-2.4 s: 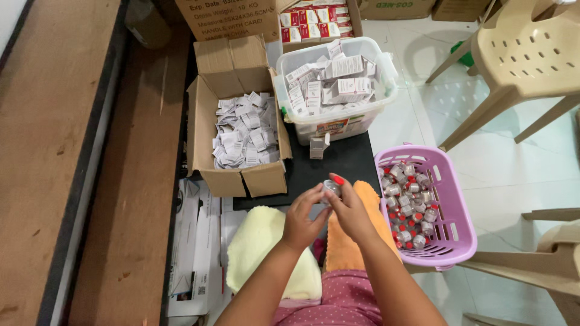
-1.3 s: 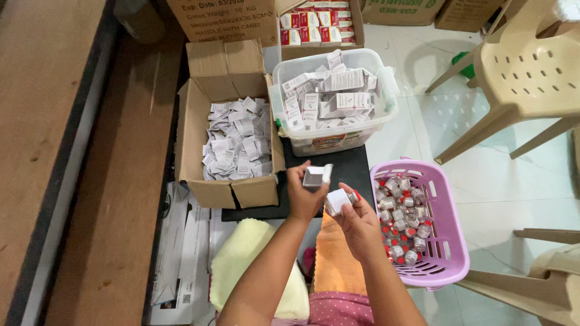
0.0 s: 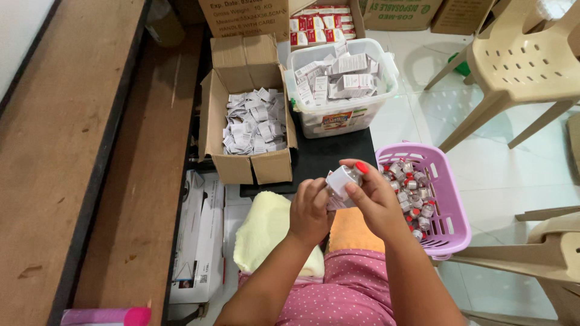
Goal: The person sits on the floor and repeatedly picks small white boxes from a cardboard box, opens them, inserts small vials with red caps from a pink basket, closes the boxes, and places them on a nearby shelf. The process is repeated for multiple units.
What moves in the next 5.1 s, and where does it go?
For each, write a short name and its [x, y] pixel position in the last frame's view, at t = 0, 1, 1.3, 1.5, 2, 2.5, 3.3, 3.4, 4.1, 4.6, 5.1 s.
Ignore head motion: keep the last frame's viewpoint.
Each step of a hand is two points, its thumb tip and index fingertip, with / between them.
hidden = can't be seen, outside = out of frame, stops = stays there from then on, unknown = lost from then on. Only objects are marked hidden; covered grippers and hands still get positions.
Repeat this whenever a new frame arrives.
small white medicine box: [336, 199] [328, 191] [322, 186] [318, 189] [316, 192] [317, 184] [313, 189] [312, 188] [217, 198] outside outside
glass vial with red cap: [353, 175] [346, 183] [333, 178] [329, 181] [323, 188] hidden hidden hidden hidden hidden hidden
left hand: [336, 201]/[329, 187] [323, 195]/[320, 178] [326, 194]/[311, 174] [330, 195]/[311, 178] [329, 196]/[302, 176] [332, 194]/[312, 177] [323, 195]/[307, 173] [324, 194]/[310, 172] [238, 200]/[207, 185] outside outside
right hand: [349, 186]/[344, 165] [340, 200]/[341, 170] [322, 194]/[329, 165] [318, 196]/[325, 170] [320, 196]/[320, 178] [324, 193]/[322, 182] [326, 185]/[324, 180] [323, 188]/[320, 182] [287, 317]/[275, 297] [244, 324]/[233, 312] [267, 212]/[261, 200]

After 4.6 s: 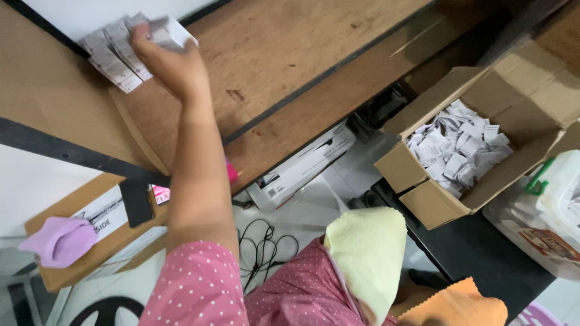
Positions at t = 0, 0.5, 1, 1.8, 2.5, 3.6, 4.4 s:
small white medicine box: [170, 35] [158, 37] hidden hidden hidden hidden hidden
folded white leaflet: hidden hidden hidden [425, 144] [471, 267] [492, 267] [492, 267]
left hand: [191, 35]/[140, 20] [175, 45]/[136, 32] [314, 29]/[306, 4] [406, 161]/[410, 151] [465, 259]/[469, 255] [465, 283]/[471, 277] [461, 277]/[466, 272]
right hand: outside [408, 237]/[419, 226] [412, 236]/[422, 229] [457, 297]/[463, 294] outside/[495, 322] outside [469, 272]/[489, 266]

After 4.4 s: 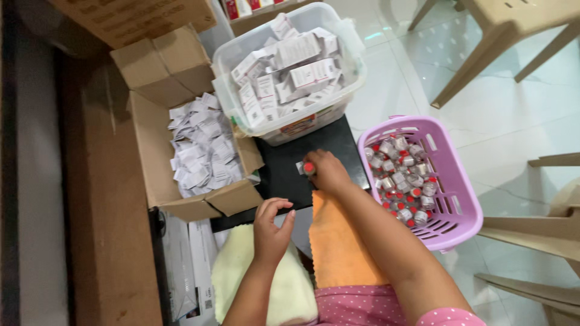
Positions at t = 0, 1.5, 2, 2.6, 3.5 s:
glass vial with red cap: [309, 168] [298, 171] stops
small white medicine box: [312, 74] [300, 80] [253, 222] [242, 269] [260, 278]
left hand: [293, 212]/[288, 207] [268, 218]/[262, 213] [264, 226]/[255, 210] [230, 290]/[247, 238] [258, 294]/[270, 242]
right hand: [309, 178]/[308, 161] [304, 97]/[313, 64] [271, 266]/[266, 230] [281, 290]/[288, 287] [278, 321]/[287, 313]

